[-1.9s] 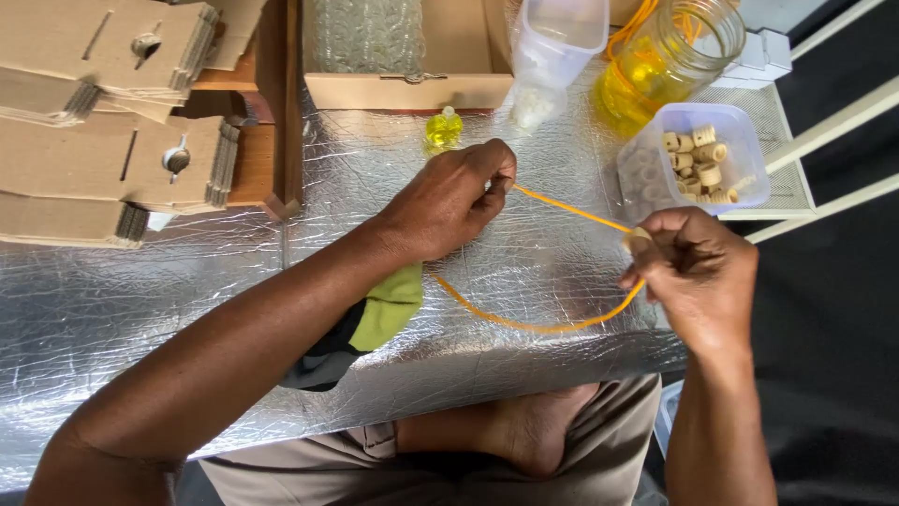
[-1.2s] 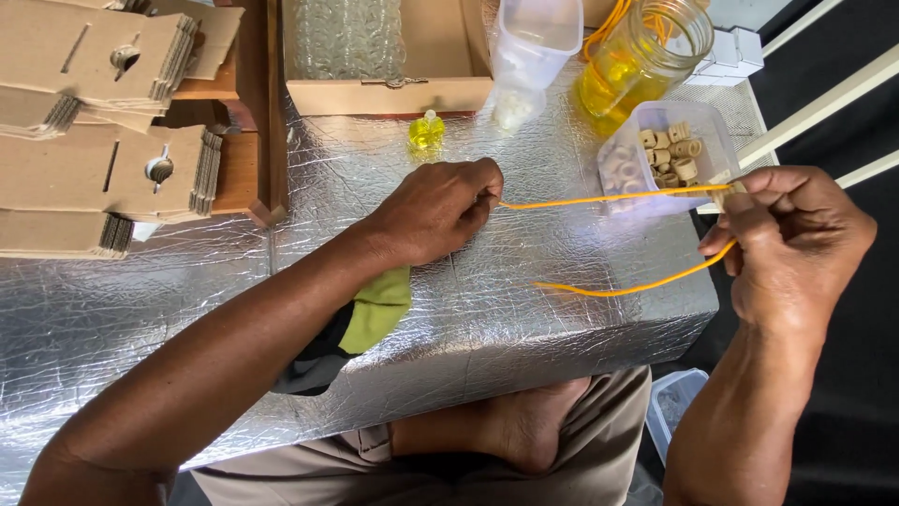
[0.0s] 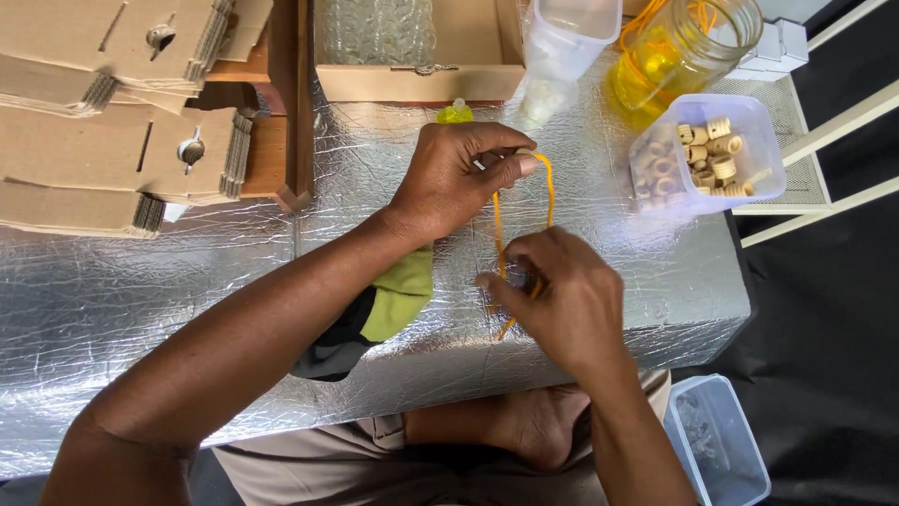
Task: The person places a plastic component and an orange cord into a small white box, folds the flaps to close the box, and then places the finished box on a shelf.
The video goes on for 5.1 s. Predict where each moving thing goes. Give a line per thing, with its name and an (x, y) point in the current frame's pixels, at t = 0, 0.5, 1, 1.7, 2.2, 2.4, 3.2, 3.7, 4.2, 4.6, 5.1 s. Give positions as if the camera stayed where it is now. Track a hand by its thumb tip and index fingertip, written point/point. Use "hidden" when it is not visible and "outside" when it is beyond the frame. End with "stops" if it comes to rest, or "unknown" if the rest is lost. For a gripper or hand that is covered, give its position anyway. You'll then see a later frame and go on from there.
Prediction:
orange cord: (545, 164) (520, 172) (521, 171) (525, 180) (528, 183) (523, 178) (535, 171) (534, 170) (531, 167) (525, 165) (523, 175)
wooden bottle cap: (523, 156) (501, 138) (499, 137) (502, 143) (502, 145) (496, 139) (499, 147) (495, 147) (492, 140) (492, 143) (483, 147)
left hand: (531, 159)/(537, 146) (504, 141)/(507, 135) (502, 138)/(503, 127) (502, 148)/(509, 139) (504, 150)/(508, 140) (511, 140)/(474, 165) (513, 149)/(505, 158) (510, 151)/(506, 151) (507, 144)/(503, 150) (505, 146)/(508, 137) (497, 146)/(500, 157)
right hand: (485, 277)/(507, 256) (526, 284)/(525, 291) (537, 293)/(537, 300) (564, 253)/(561, 249) (545, 297)/(543, 295) (549, 304)/(555, 312) (571, 300)/(581, 286) (556, 306)/(573, 284) (572, 298)/(572, 298) (566, 307)/(566, 300) (634, 294)/(630, 296)

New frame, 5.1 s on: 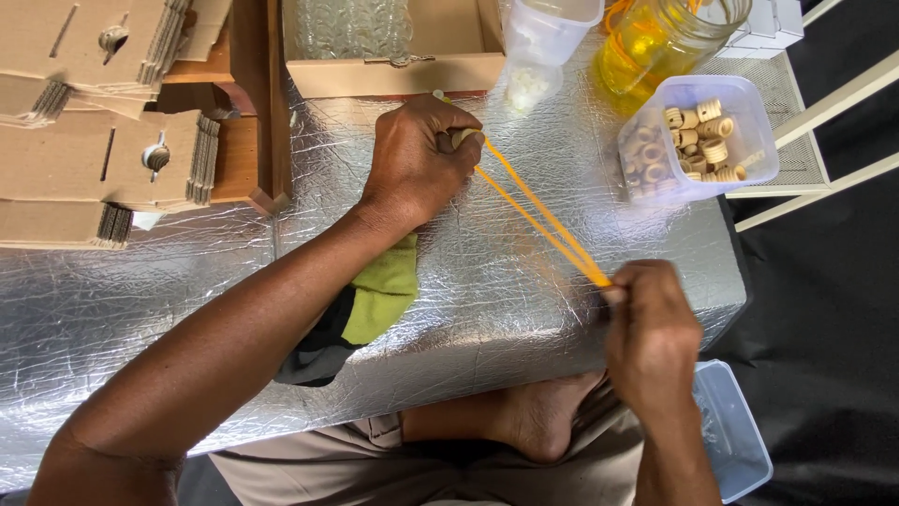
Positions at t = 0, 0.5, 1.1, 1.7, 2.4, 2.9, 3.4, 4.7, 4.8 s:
orange cord: (506, 166) (539, 190) (487, 145) (495, 140) (516, 138) (501, 141) (491, 141) stops
wooden bottle cap: (465, 138) (454, 138) (440, 139) stops
left hand: (478, 136)/(481, 148) (535, 191)/(529, 145) (527, 229)/(545, 227) (525, 221)/(540, 225) (535, 229)/(545, 223) (530, 225)/(540, 225) (526, 219)/(527, 227) stops
right hand: (622, 284)/(619, 287) (604, 287)/(594, 277) (551, 217)/(549, 229) (551, 218)/(553, 220) (565, 219)/(561, 213) (756, 135)/(742, 141) (684, 142)/(722, 152) (697, 131)/(689, 132) (670, 168)/(643, 149)

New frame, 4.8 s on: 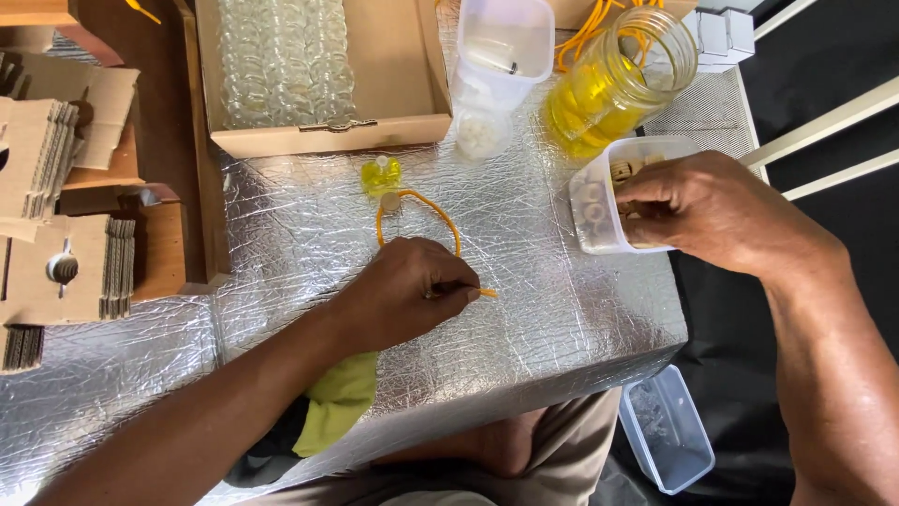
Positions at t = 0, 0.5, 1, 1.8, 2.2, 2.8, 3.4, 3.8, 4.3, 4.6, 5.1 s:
right hand: (617, 233)/(592, 211) (637, 202)/(623, 189) (622, 213)/(616, 208) (646, 235)/(630, 214) (603, 242)/(591, 225) (609, 235)/(577, 216) (608, 241)/(590, 223) (594, 242)/(604, 218) (590, 232)/(614, 227) (618, 223)/(611, 221) (604, 241)/(592, 235)

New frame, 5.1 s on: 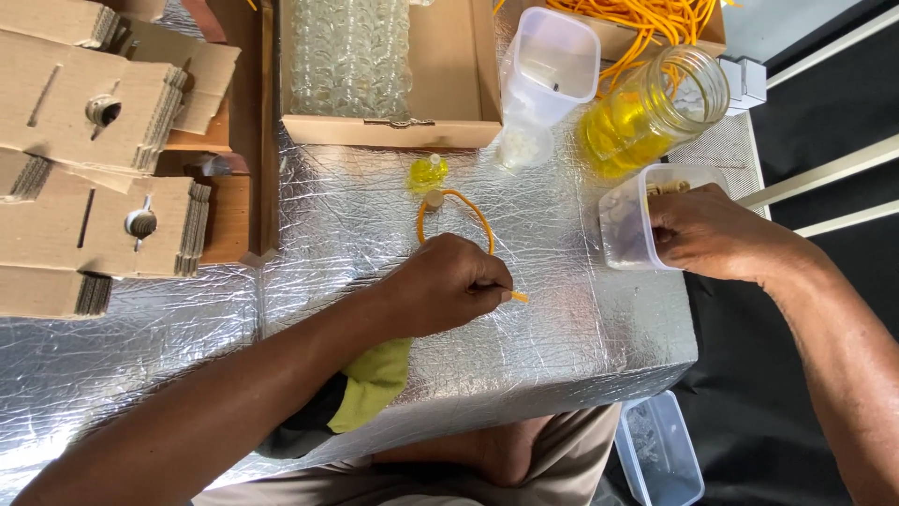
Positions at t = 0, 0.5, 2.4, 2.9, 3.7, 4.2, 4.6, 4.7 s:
orange cord: (478, 212) (477, 211) (469, 205) (466, 201) (507, 219) stops
small wooden bead: hidden hidden hidden hidden (546, 202) (524, 209) (518, 209) (516, 210)
left hand: (505, 296)/(512, 303) (505, 297)/(512, 304) (506, 293)/(514, 296) (506, 289)/(514, 290) (493, 225)/(500, 233) (488, 219)/(499, 217) stops

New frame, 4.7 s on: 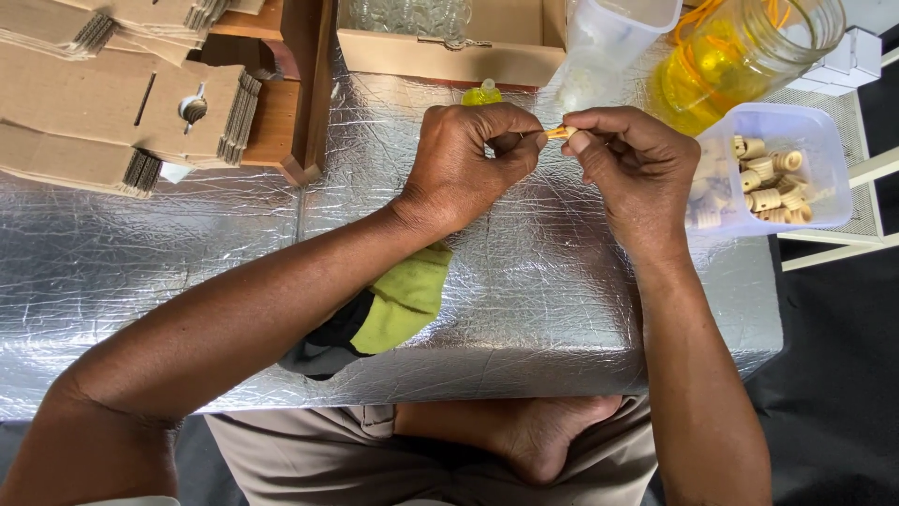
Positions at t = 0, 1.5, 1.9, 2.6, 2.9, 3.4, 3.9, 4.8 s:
orange cord: (552, 134) (546, 140) (546, 143) (548, 149) (546, 148) (550, 152) (505, 176) (538, 159)
small wooden bead: (569, 132) (563, 136) (562, 139) (559, 144) (558, 146) (558, 151) (562, 149) (555, 156)
left hand: (536, 139)/(548, 137) (525, 149)/(538, 158) (513, 160)/(518, 174) (530, 158)/(534, 175) (530, 156)/(544, 165) (535, 154)/(552, 153) (538, 151)/(557, 147) (547, 163)/(557, 155)
right hand: (571, 131)/(571, 121) (565, 133)/(564, 127) (566, 136)/(561, 129) (563, 140)/(560, 137) (557, 137)/(556, 135) (557, 145)/(562, 139) (559, 147)/(569, 140) (566, 141)/(570, 155)

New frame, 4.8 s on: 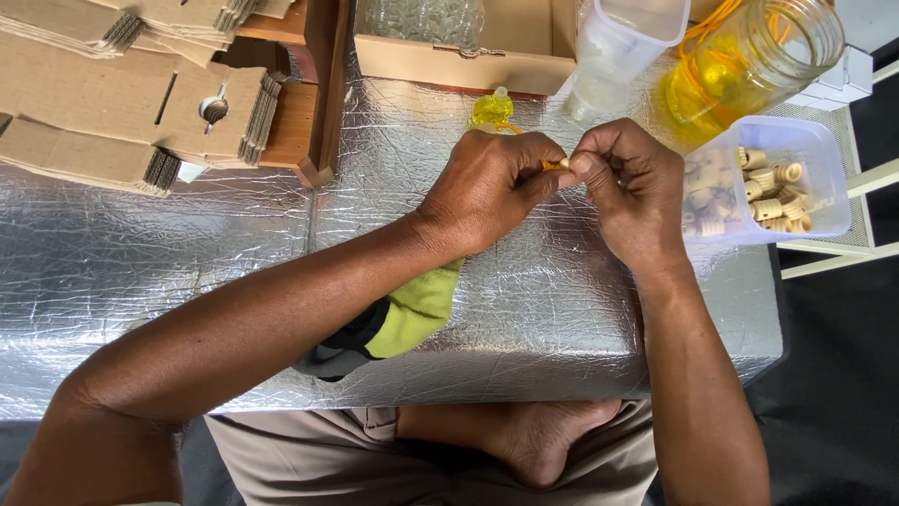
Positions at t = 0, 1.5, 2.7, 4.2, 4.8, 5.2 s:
orange cord: (549, 166) (606, 166) (594, 158) (588, 171) (571, 166) (576, 172)
left hand: (560, 170)/(570, 163) (565, 197)/(567, 206) (558, 178)/(556, 185) (554, 171)/(555, 174) (556, 171)/(558, 174) (559, 177)/(563, 179)
right hand: (577, 149)/(580, 163) (647, 120)/(650, 151) (625, 123)/(636, 136) (654, 128)/(628, 92) (587, 141)/(572, 173) (587, 147)/(597, 178)

